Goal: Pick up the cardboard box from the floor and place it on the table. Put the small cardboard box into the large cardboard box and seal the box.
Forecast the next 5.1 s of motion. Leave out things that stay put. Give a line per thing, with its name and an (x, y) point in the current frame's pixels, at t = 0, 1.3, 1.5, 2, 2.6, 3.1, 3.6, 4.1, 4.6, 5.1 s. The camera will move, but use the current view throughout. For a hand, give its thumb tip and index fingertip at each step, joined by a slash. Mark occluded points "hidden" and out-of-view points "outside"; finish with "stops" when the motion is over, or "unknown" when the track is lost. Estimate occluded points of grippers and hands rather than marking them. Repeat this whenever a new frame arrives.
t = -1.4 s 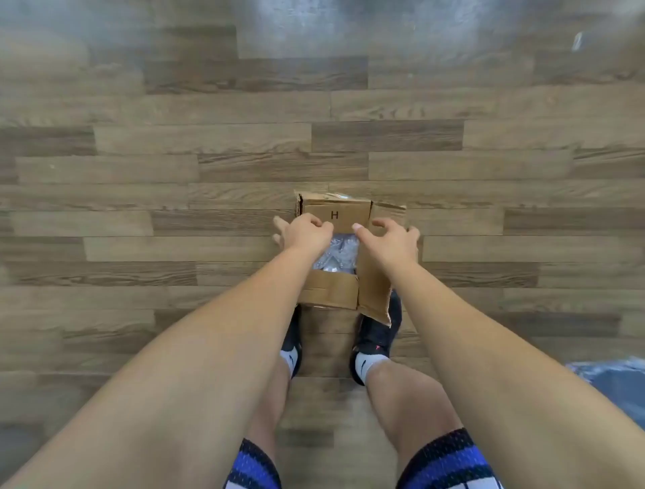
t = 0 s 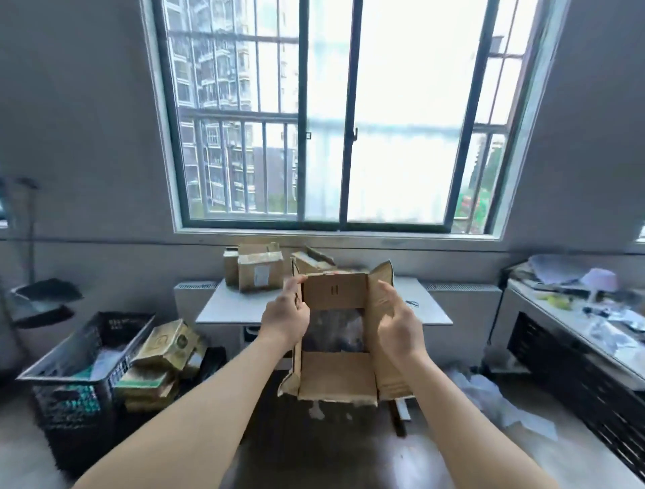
cardboard box with red-lettered tape: (341, 335) (349, 279) (351, 279) (353, 279) (351, 274) (348, 277) (334, 282) (296, 287) (252, 282) (256, 282)
left hand: (299, 301)/(306, 276) (335, 259)/(334, 256) (337, 259)/(339, 257) (335, 266)/(339, 268) (333, 262)/(339, 265) (332, 261)/(337, 265) (321, 262)/(326, 266) (277, 264)/(283, 268) (244, 257)/(250, 258) (264, 250)/(258, 258)
right hand: (393, 322)/(379, 282) (371, 264)/(371, 259) (371, 265)/(372, 259) (371, 269)/(376, 261) (360, 264)/(376, 254) (356, 268)/(366, 256) (336, 271)/(339, 274) (283, 261)/(290, 264) (243, 262)/(250, 265) (271, 256)/(274, 262)

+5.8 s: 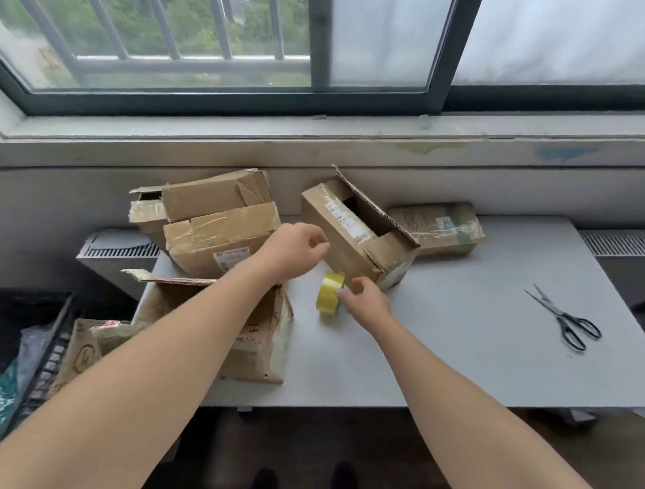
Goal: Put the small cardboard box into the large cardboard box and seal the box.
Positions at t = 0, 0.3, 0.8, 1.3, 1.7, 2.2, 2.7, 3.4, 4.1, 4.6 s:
yellow tape roll: (330, 292) (332, 291) (325, 284) (258, 155) (248, 132) (242, 141) (244, 143) (243, 164) (252, 207) (239, 213)
left hand: (326, 243)/(325, 245) (309, 243)/(307, 247) (296, 242)/(298, 245) (244, 109)/(268, 144) (240, 130)/(253, 130) (225, 84)/(240, 109) (232, 71)/(254, 104) (261, 117)/(237, 117) (265, 144)/(270, 144) (251, 106)/(259, 108)
right hand: (335, 289)/(351, 281) (326, 286)/(344, 274) (312, 279)/(335, 253) (243, 187)/(276, 105) (245, 77)/(258, 88) (277, 60)/(247, 63) (240, 85)/(241, 83) (258, 54)/(250, 56) (221, 20)/(230, 21) (213, 53)/(211, 44)

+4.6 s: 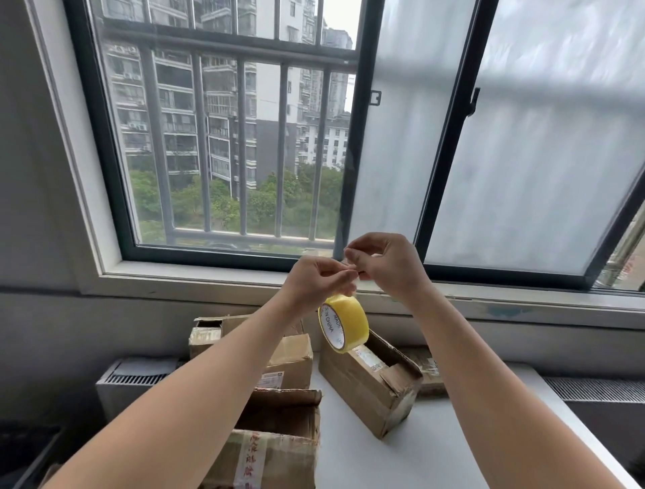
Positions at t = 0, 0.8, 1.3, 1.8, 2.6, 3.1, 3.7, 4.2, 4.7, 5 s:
cardboard box with red-lettered tape: (268, 444) (268, 444) (245, 460) (241, 462) (240, 464) (240, 464) (240, 464) (234, 467) (235, 468) (229, 464)
yellow tape roll: (344, 323) (225, 320) (163, 376) (147, 406) (220, 388) (249, 377) (245, 400) (260, 413) (261, 427) (242, 426)
left hand: (353, 274)/(353, 274) (229, 272)/(230, 279) (176, 322)/(175, 336) (170, 347)/(167, 365) (222, 321)/(228, 334) (223, 313)/(228, 321) (173, 387)/(175, 366) (194, 437)/(186, 380) (195, 425)/(186, 383) (174, 423)/(170, 397)
right hand: (346, 254)/(347, 251) (265, 349)/(276, 331) (224, 446)/(230, 418) (218, 453)/(214, 434) (255, 354)/(243, 381) (239, 358)/(254, 384) (211, 372)/(243, 388) (226, 388)/(265, 397) (230, 404)/(266, 412) (213, 405)/(246, 406)

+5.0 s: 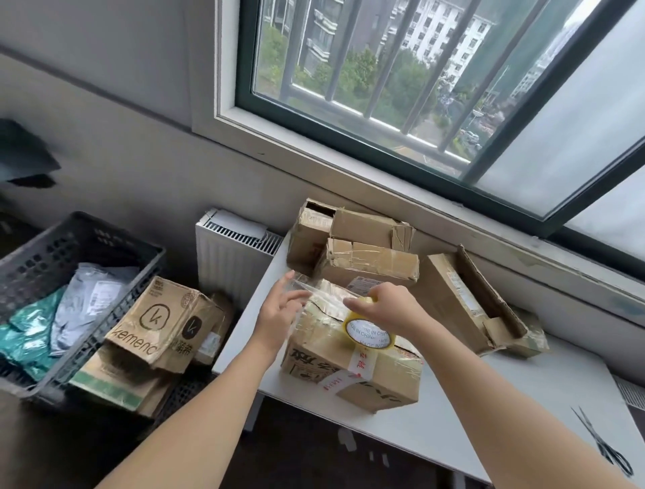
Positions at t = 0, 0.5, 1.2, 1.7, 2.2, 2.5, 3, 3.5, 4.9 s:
cardboard box with red-lettered tape: (353, 355) (347, 354) (350, 353) (353, 350) (396, 353) (442, 367) (506, 399) (533, 415) (513, 417)
yellow tape roll: (369, 328) (358, 323) (356, 321) (358, 319) (418, 319) (513, 356) (620, 447) outside (632, 467)
left hand: (299, 298)/(295, 273) (276, 291)/(283, 291) (280, 303)/(289, 306) (287, 301)/(301, 306) (343, 286)/(356, 285) (433, 293)/(440, 315) (557, 380)/(547, 366) (564, 386)/(557, 400) (527, 382)/(518, 380)
right hand: (344, 298)/(379, 313) (327, 295)/(357, 306) (326, 294)/(354, 300) (335, 291)/(351, 306) (414, 289)/(429, 313) (502, 326)/(526, 352) (604, 404)/(619, 423) (636, 416)/outside (603, 422)/(623, 437)

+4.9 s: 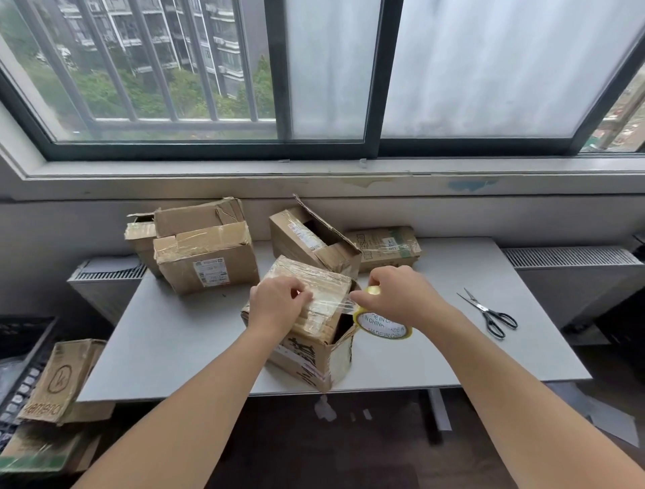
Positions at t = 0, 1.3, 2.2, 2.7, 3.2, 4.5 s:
cardboard box with red-lettered tape: (305, 323) (308, 326) (292, 325) (293, 314) (289, 325) (299, 340)
yellow tape roll: (383, 319) (397, 329) (379, 303) (369, 281) (358, 261) (319, 251)
left hand: (311, 287)/(306, 289) (315, 325)/(305, 288) (321, 343)/(307, 292) (337, 257)/(348, 262) (335, 284)/(327, 286) (325, 281)/(334, 299)
right hand: (351, 292)/(376, 297) (362, 300)/(386, 305) (349, 282)/(367, 283) (353, 272)/(361, 270) (344, 257)/(359, 251) (302, 250)/(324, 240)

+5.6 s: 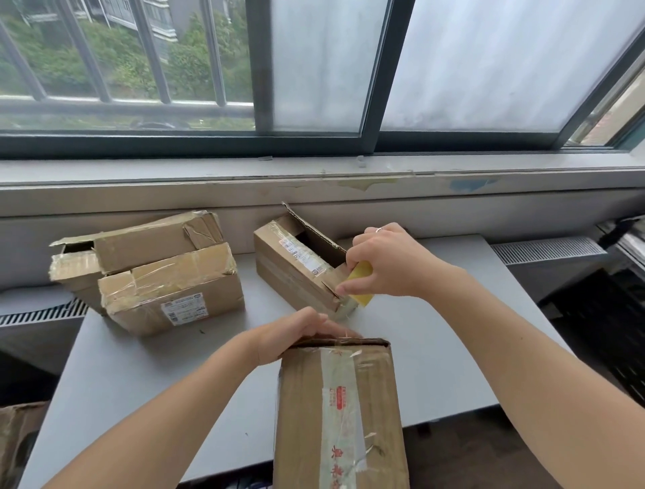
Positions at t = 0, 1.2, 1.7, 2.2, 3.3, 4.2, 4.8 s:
cardboard box with red-lettered tape: (340, 415) (344, 431) (344, 422) (346, 426) (213, 400) (157, 376) (180, 372)
yellow tape roll: (361, 282) (349, 305) (339, 326) (342, 330) (297, 371) (279, 384) (284, 380)
left hand: (327, 318)/(357, 341) (340, 372)/(340, 352) (342, 373)/(338, 362) (342, 382)/(346, 345) (268, 359)/(275, 307) (232, 358)/(217, 301) (227, 361)/(214, 318)
right hand: (332, 287)/(354, 276) (320, 309)/(339, 292) (318, 336)/(339, 323) (319, 331)/(337, 331) (284, 342)/(303, 363) (241, 359)/(245, 359) (245, 347)/(245, 360)

